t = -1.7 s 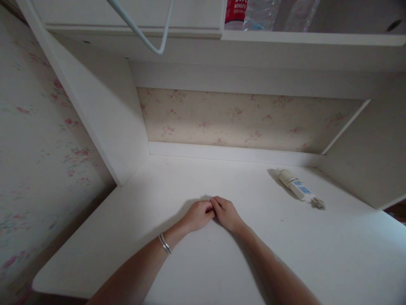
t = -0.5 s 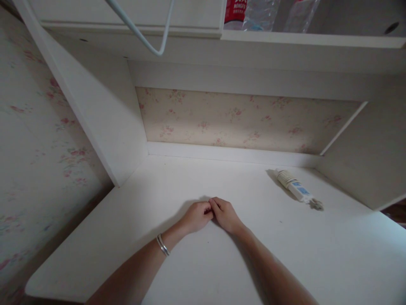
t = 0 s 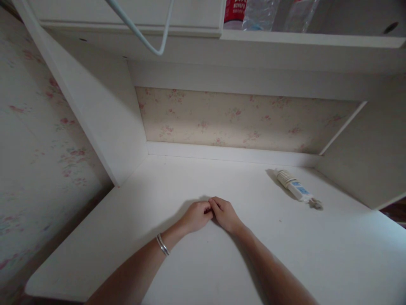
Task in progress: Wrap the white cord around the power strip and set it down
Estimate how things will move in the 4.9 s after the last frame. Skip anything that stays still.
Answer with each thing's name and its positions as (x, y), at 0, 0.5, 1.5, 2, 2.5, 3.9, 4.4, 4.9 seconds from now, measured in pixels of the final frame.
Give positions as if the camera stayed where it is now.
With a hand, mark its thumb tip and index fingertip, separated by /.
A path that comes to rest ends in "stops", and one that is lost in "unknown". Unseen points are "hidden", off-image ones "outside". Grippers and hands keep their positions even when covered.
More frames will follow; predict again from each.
white power strip with wrapped cord: (293, 186) (293, 186) (293, 186) (293, 186) (293, 186) (293, 186) (284, 181) (278, 178)
right hand: (211, 200)/(210, 210) (211, 200)/(210, 210) (211, 200)/(210, 210) (211, 200)/(210, 210) (211, 199)/(210, 210) (243, 182)/(241, 185) unknown

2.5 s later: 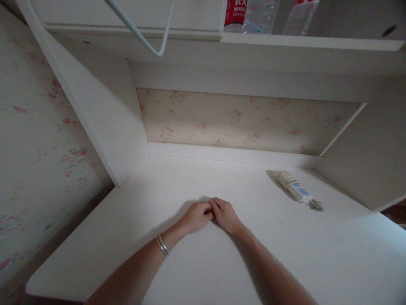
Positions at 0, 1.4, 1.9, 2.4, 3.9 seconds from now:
white power strip with wrapped cord: (294, 187) (294, 187) (284, 182) (278, 179) (201, 190)
right hand: (211, 200)/(211, 211) (243, 182)/(242, 185) unknown

